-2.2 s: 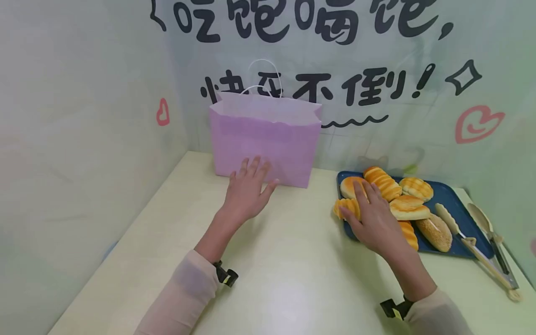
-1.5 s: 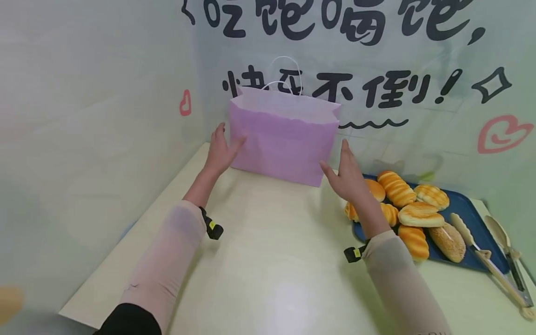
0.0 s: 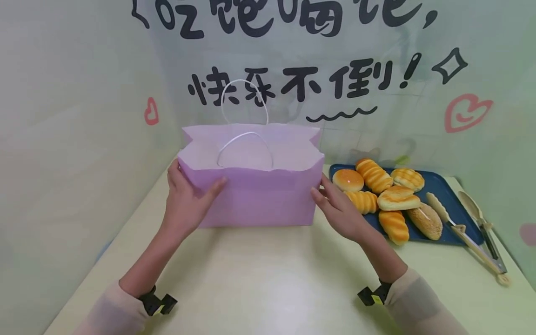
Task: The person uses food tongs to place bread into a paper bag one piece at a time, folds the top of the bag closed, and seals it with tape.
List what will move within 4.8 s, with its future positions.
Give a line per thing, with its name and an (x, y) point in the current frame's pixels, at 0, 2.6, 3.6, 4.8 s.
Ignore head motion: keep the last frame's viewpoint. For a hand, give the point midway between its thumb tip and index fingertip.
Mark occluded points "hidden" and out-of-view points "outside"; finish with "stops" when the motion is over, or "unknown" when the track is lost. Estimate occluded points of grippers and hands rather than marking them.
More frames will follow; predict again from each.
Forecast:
cream-tipped metal tongs: (471, 232) (488, 201) (434, 210) (428, 206)
left hand: (202, 167) (205, 146) (207, 148) (207, 150)
right hand: (307, 178) (481, 213) (435, 222) (428, 214)

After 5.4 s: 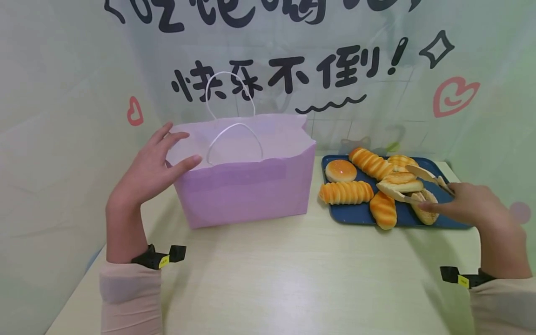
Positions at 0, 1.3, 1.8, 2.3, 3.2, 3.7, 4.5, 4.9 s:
cream-tipped metal tongs: (430, 192) hidden hidden hidden (383, 145) (326, 150) (363, 153) (404, 149)
flat oval pastry: (400, 182) (405, 182) hidden hidden (332, 105) (274, 119) hidden hidden

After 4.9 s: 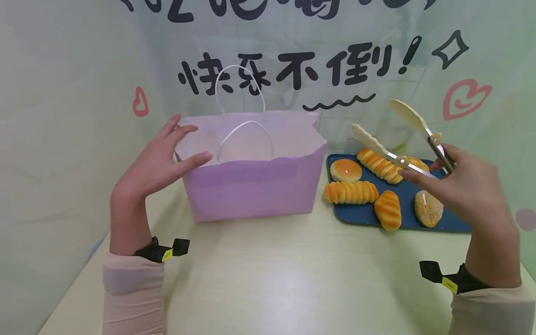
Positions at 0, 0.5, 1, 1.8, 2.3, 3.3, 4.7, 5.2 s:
cream-tipped metal tongs: (415, 151) (391, 161) (374, 177) (374, 174) (384, 154) (327, 145) (397, 174) (396, 194)
round glazed bun: (346, 170) (346, 170) (346, 170) (348, 166) (352, 134) (283, 117) hidden hidden
right hand: (404, 172) (386, 179) (369, 189) (369, 188) (376, 165) (325, 157) (391, 183) (398, 199)

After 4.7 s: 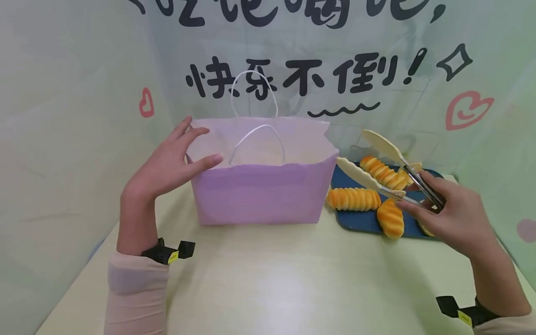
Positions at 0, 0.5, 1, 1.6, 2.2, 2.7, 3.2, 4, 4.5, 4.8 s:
cream-tipped metal tongs: (402, 181) (400, 201) (408, 199) (390, 193) (396, 190) (407, 171) (408, 140) (331, 126) (303, 133) (294, 136)
long ridged spiral bread: (353, 199) (353, 199) (353, 199) (351, 199) (351, 192) (356, 155) (347, 109) (253, 110) (229, 132) (219, 138)
left hand: (213, 144) (213, 145) (214, 145) (213, 145) (213, 145) (212, 145) (213, 145) (206, 138) stops
right hand: (396, 190) (402, 206) (399, 200) (386, 196) (391, 192) (409, 175) (408, 149) (336, 133) (307, 137) (296, 138)

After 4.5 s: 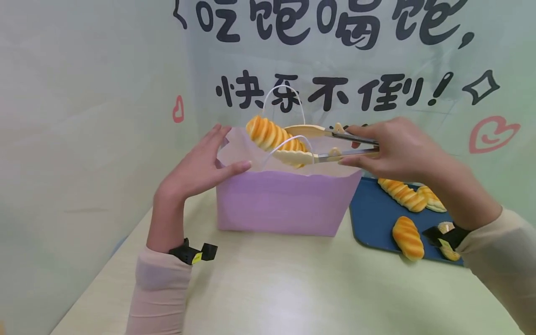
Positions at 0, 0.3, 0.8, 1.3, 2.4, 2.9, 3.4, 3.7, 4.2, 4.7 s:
cream-tipped metal tongs: (332, 145) (322, 148) (334, 138) (393, 139) (445, 220) (441, 240) (433, 247) (433, 245) (441, 218) (435, 173)
short striped bread roll: (408, 238) (408, 238) (408, 238) (408, 238) (408, 238) (408, 238) (410, 237) (407, 235) (408, 203) (398, 148)
right hand: (336, 149) (325, 150) (338, 142) (393, 146) (441, 225) (439, 251) (431, 257) (428, 250) (435, 224) (427, 185)

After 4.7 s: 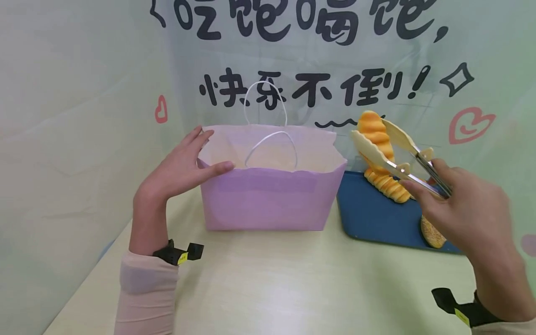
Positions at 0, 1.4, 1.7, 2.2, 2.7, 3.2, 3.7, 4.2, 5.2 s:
cream-tipped metal tongs: (412, 165) (331, 150) (342, 147) (388, 145) (413, 158) (409, 171) (402, 183) stops
short striped bread roll: (375, 141) (298, 144) (313, 170) stops
right hand: (405, 177) (335, 157) (345, 160) (385, 162) (406, 174) (402, 184) (397, 195) (400, 199) (401, 191)

